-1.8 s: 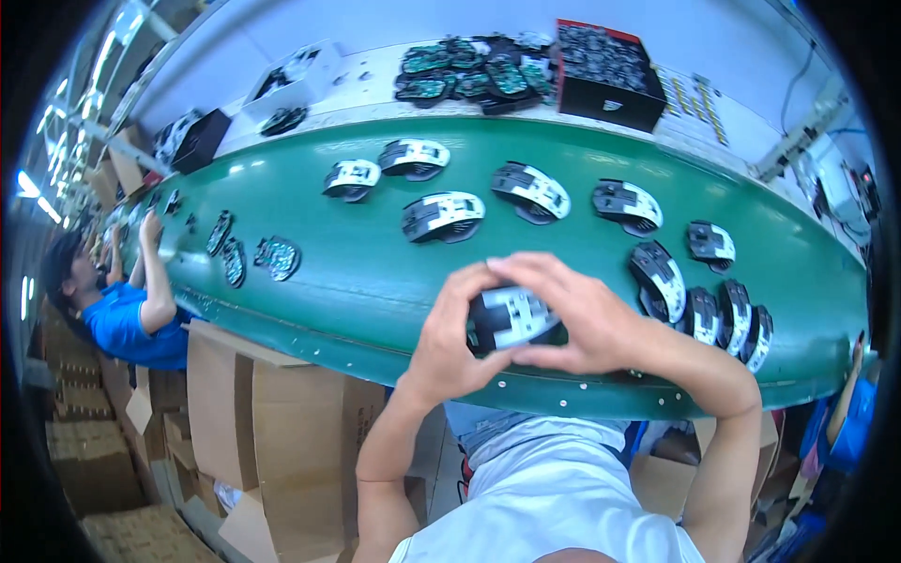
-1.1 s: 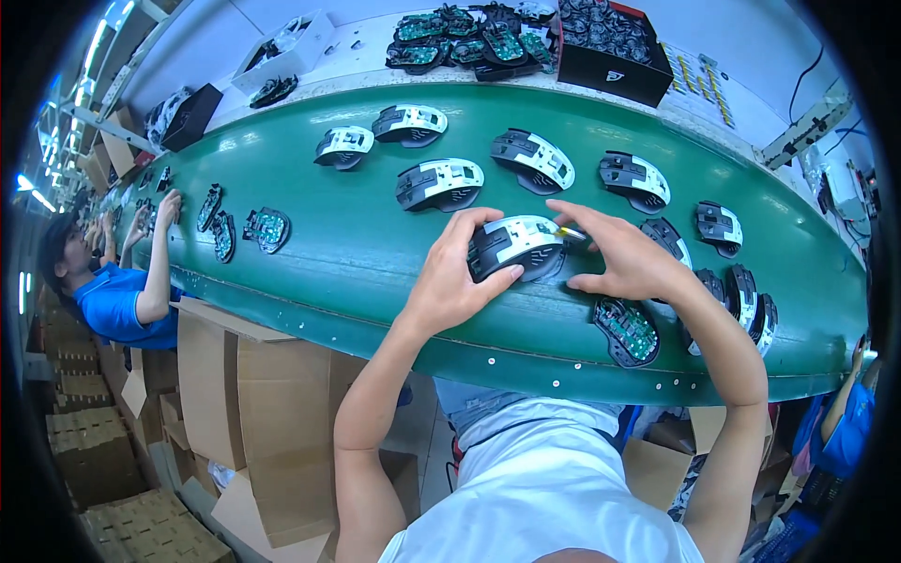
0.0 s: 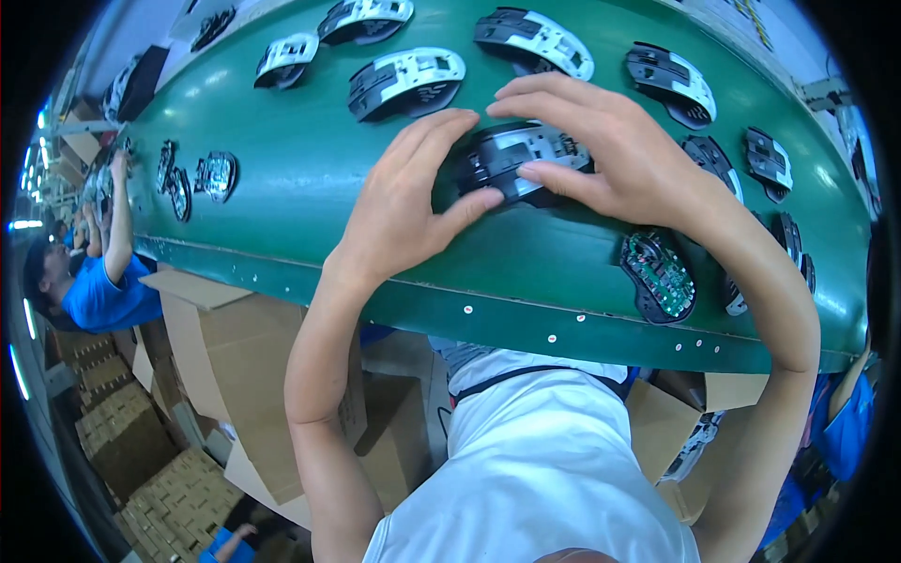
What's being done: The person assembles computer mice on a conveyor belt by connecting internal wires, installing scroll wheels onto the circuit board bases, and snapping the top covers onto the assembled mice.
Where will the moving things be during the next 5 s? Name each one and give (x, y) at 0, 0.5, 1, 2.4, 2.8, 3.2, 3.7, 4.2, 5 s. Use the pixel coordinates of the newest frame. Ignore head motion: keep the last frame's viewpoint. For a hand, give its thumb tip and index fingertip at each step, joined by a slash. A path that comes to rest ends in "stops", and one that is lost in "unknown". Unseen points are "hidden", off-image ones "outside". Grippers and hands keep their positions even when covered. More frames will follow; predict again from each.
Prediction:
black and white computer mouse: (524, 163) (530, 172) (546, 180) (541, 278) (555, 282) (540, 294) (520, 286) (442, 273) (440, 282)
left hand: (498, 210)/(475, 119) (510, 221)/(495, 141) (516, 239)/(504, 170) (528, 328)/(513, 265) (539, 330)/(531, 273) (552, 329)/(532, 258) (537, 322)/(513, 250) (348, 216)/(440, 239) (334, 269)/(415, 279)
right hand: (532, 173)/(505, 112) (557, 209)/(511, 140) (553, 227)/(513, 122) (535, 325)/(563, 258) (541, 325)/(577, 279) (511, 312)/(541, 272) (546, 281)/(538, 248) (445, 325)/(467, 251) (443, 332)/(439, 283)

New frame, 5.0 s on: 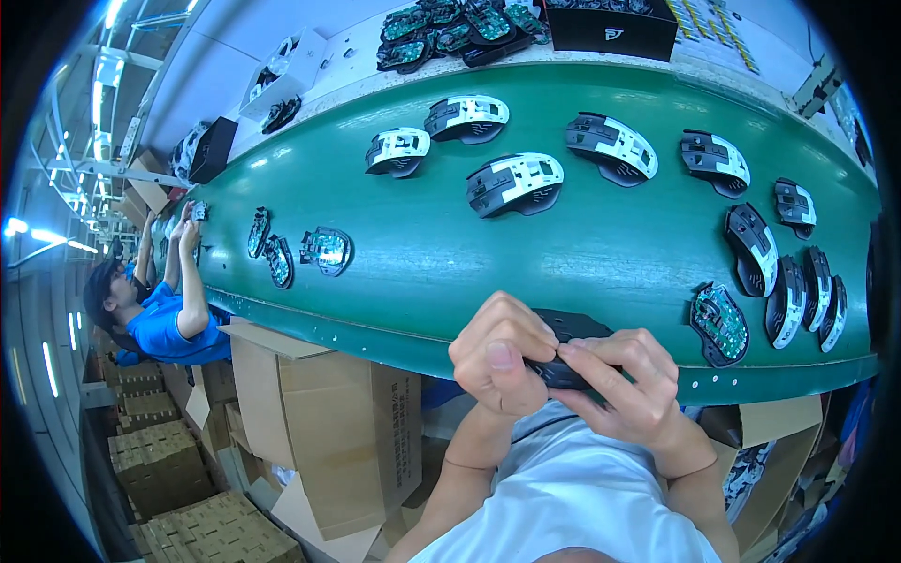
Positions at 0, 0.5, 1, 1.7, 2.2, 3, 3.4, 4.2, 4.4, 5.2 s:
black and white computer mouse: (566, 348) (565, 345) (559, 334) (533, 339) (507, 324) (872, 290) (862, 297) (866, 286) stops
black and white mouse top cover: (752, 248) (752, 248) (752, 248) (752, 248) (752, 248) (752, 248) (752, 248) (761, 249) (771, 326) (739, 239)
left hand: (505, 338)/(546, 347) (433, 297)/(505, 328) (468, 284)/(538, 296) (456, 274)/(511, 309) (451, 255)/(478, 291) (586, 327)/(592, 296) (557, 321)/(566, 305) (669, 383)/(704, 336) (634, 385)/(660, 338) (615, 394)/(636, 356)
right hand: (557, 390)/(565, 349) (554, 397)/(583, 343) (536, 364)/(571, 310) (518, 366)/(536, 326) (510, 364)/(532, 317) unknown

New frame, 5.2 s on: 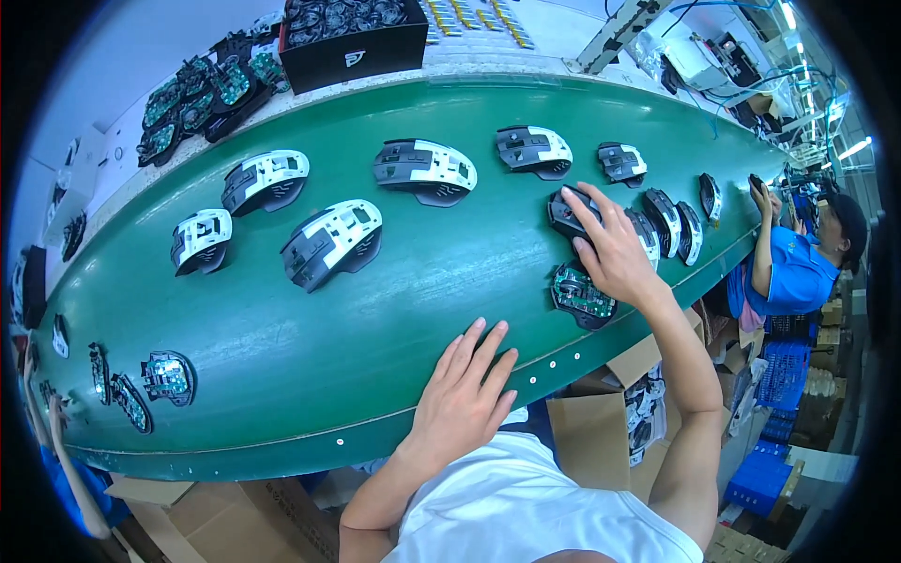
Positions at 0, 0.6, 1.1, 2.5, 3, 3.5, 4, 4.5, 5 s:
black and white mouse top cover: (621, 162) (621, 162) (621, 162) (621, 162) (621, 162) (625, 247) (593, 283) (586, 280) (517, 274)
mouse base with green circuit board: (583, 294) (583, 294) (583, 294) (583, 294) (583, 294) (583, 294) (583, 294) (574, 295) (502, 295)
left hand: (511, 396)/(513, 356) (505, 403)/(511, 364) (503, 411)/(508, 373) (479, 420)/(497, 392) (472, 417)/(483, 390) (468, 424)/(477, 393) (465, 426)/(475, 399) unknown
right hand: (578, 244)/(568, 192) (572, 192)/(572, 153) (580, 176)/(578, 168) (571, 212)/(577, 190) (648, 186)/(622, 135) (630, 284)/(630, 212) (600, 315)/(597, 255) (581, 307)/(582, 246) (511, 294)/(517, 236)

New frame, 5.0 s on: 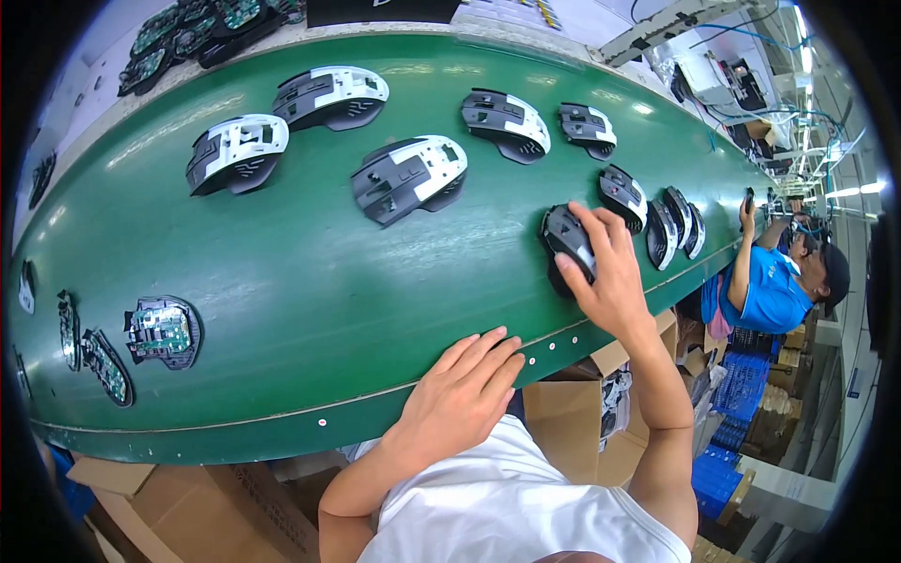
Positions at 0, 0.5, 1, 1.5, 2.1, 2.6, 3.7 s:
black and white mouse top cover: (570, 242) (572, 240) (573, 237) (570, 232) (571, 227) (579, 220) (576, 219)
mouse base with green circuit board: (563, 259) (564, 256) (561, 253) (557, 248) (558, 243) (568, 234) (582, 230)
right hand: (563, 260)/(578, 207) (567, 257)/(572, 206) (566, 253)/(560, 211) (563, 246)/(560, 205) (562, 241)/(561, 196) (568, 231)/(572, 183) (560, 248)/(574, 194)

